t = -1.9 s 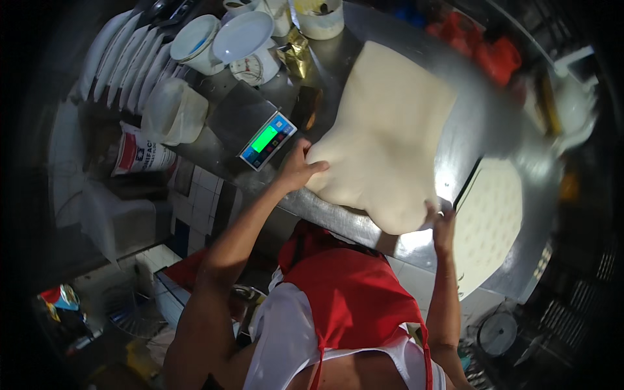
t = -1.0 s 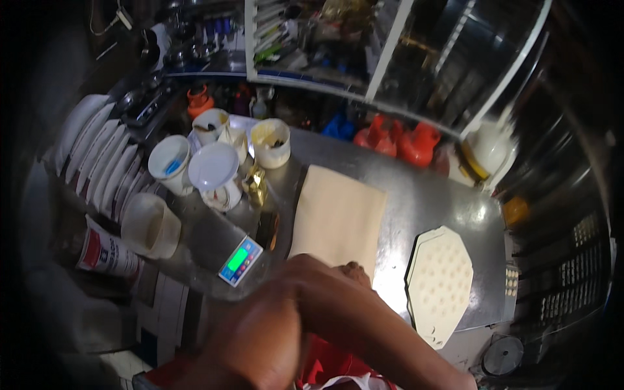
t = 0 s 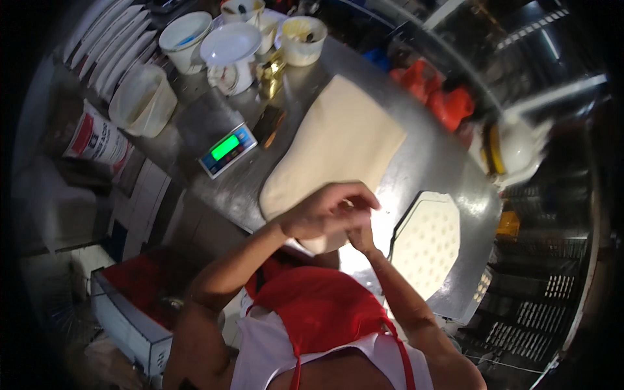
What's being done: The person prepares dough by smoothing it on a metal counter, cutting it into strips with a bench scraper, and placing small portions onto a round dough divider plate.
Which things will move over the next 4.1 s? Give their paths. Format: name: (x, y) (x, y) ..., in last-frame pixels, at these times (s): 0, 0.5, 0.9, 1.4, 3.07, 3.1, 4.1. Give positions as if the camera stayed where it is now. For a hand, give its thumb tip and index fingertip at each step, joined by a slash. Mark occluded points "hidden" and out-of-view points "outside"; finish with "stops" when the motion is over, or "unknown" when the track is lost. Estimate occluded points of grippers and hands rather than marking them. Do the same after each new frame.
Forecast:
left hand: (374, 226)/(381, 218) (261, 199)/(261, 193) (268, 200)/(268, 195) (273, 192)/(272, 188) (272, 203)/(270, 200) (272, 203)/(270, 199) (270, 194)/(269, 186)
right hand: (337, 222)/(341, 211) (294, 171)/(296, 167) (264, 118)/(267, 116) (288, 43)/(297, 40) (314, 33)/(321, 41) (322, 36)/(328, 45) (349, 103)/(351, 97)

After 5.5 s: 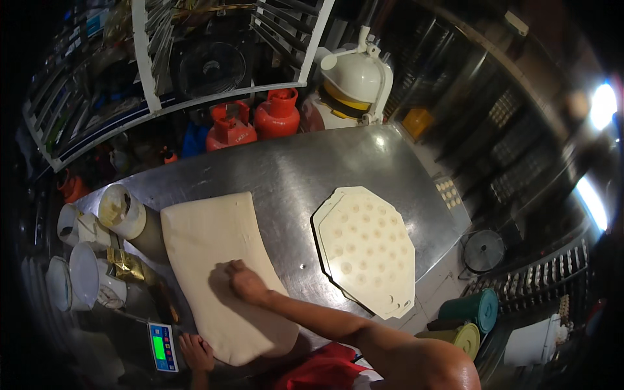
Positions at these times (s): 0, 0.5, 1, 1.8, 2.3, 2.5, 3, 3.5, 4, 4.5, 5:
right hand: (230, 278)/(224, 264) (233, 340)/(220, 332) (253, 324)/(244, 307) (237, 236)/(234, 221) (227, 228)/(223, 214) (252, 250)/(244, 237) (271, 344)/(260, 328) (277, 318)/(293, 296) (208, 222)/(231, 194) (182, 215)/(195, 190) (226, 213)/(246, 190)

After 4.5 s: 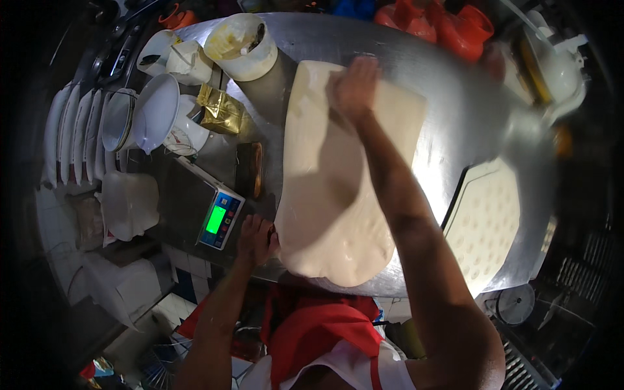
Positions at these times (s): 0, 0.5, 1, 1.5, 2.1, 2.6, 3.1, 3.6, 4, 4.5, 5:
left hand: (274, 236)/(269, 228) (274, 235)/(269, 230) (276, 232)/(270, 228) (271, 229)/(266, 227) (276, 226)/(270, 219) (277, 220)/(273, 218) (288, 244)/(286, 242) (118, 318)/(110, 306) unknown
right hand: (317, 81)/(347, 60) (376, 104)/(411, 92) (370, 139)/(410, 127) (350, 115)/(376, 84) (307, 136)/(321, 94) (348, 124)/(356, 88) (338, 108)/(355, 75) (354, 141)/(370, 111) (341, 196)/(365, 169) (332, 205)/(355, 176) (321, 234)/(313, 213)

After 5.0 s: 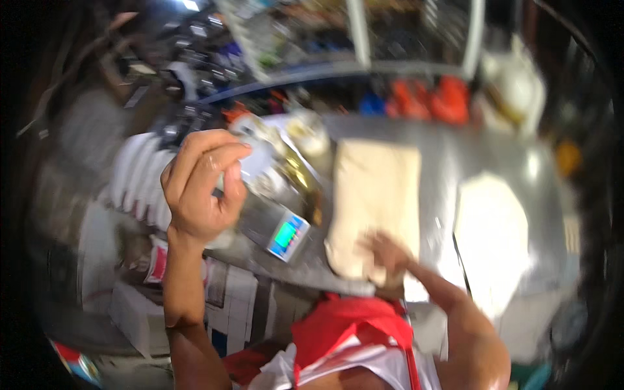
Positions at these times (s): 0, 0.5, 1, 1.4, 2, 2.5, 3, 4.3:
left hand: (231, 159)/(237, 142) (355, 278)/(359, 251) (360, 295)/(369, 267) (379, 227)/(377, 207) (381, 258)/(381, 232) (362, 293)/(370, 271) (352, 286)/(359, 271) (328, 203)/(315, 192)
right hand: (366, 262)/(359, 241) (353, 275)/(368, 248) (375, 270)/(395, 249) (396, 193)/(399, 204) (386, 246)/(394, 224) (363, 290)/(378, 265) (354, 295)/(358, 277) (399, 252)/(395, 267)

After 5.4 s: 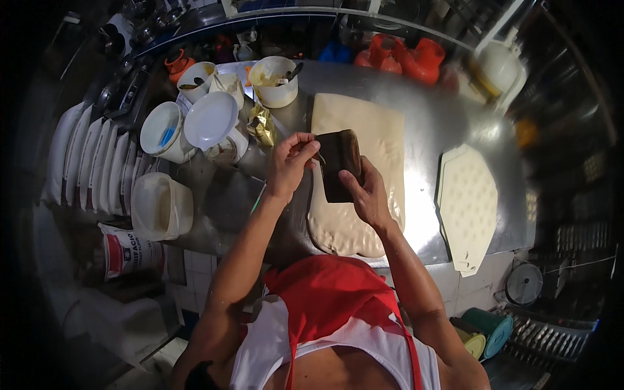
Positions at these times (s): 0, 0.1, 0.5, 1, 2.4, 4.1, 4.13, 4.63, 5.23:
bench scraper: (339, 166) (338, 169) (339, 176) (344, 174) (375, 204) (398, 248) (404, 247) (361, 207) (361, 207)
stack of cream dough divider plates: (467, 207) (467, 207) (467, 207) (467, 207) (467, 207) (467, 207) (467, 207) (467, 207) (483, 202)
left hand: (315, 142)/(316, 141) (314, 143)/(315, 142) (315, 151)/(315, 154) (324, 163)/(335, 165) (295, 240)/(296, 244) (322, 253)/(312, 253) (320, 251)/(310, 250) (350, 260)/(340, 243) (337, 254)/(327, 239)
right hand: (341, 171)/(343, 168) (342, 174)/(343, 172) (340, 182)/(346, 184) (342, 182)/(349, 182) (381, 216)/(385, 211) (414, 243)/(393, 233) (421, 243)/(399, 232) (394, 210)/(394, 183) (431, 192)/(439, 176)

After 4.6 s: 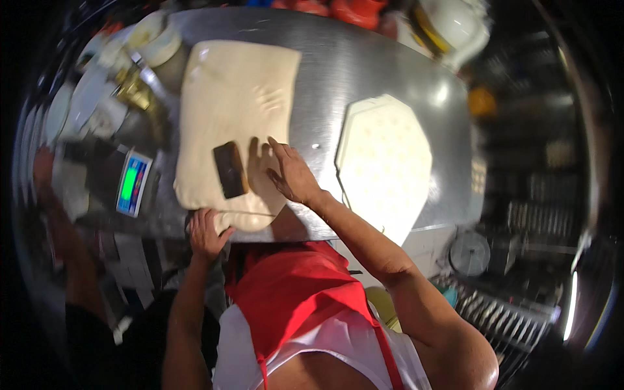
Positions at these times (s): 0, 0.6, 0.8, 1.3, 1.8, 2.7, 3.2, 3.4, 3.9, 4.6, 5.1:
stack of cream dough divider plates: (384, 164) (407, 172) (416, 177) (388, 167) (402, 176) (398, 180) (401, 182) (398, 181) (399, 180) (403, 180) (392, 177)
dough strip: (242, 221) (230, 216) (232, 215) (219, 225) stops
left hand: (233, 230)/(217, 211) (221, 223)/(207, 205) (223, 228)/(212, 211) (318, 180)/(309, 162) (336, 160)/(324, 170) (334, 207)/(319, 195) (344, 198)/(330, 188) (340, 200)/(326, 190) (333, 197)/(322, 183) (327, 192)/(320, 189) (311, 187)/(305, 191)
right hand: (277, 173)/(278, 140) (340, 153)/(351, 134) (355, 150)/(368, 135) (427, 175)/(437, 172) (418, 156)/(432, 151) (415, 182)/(420, 180) (414, 164)/(419, 156) (414, 159)/(419, 151) (413, 165)/(419, 161) (411, 177)/(418, 173) (409, 182)/(416, 179)

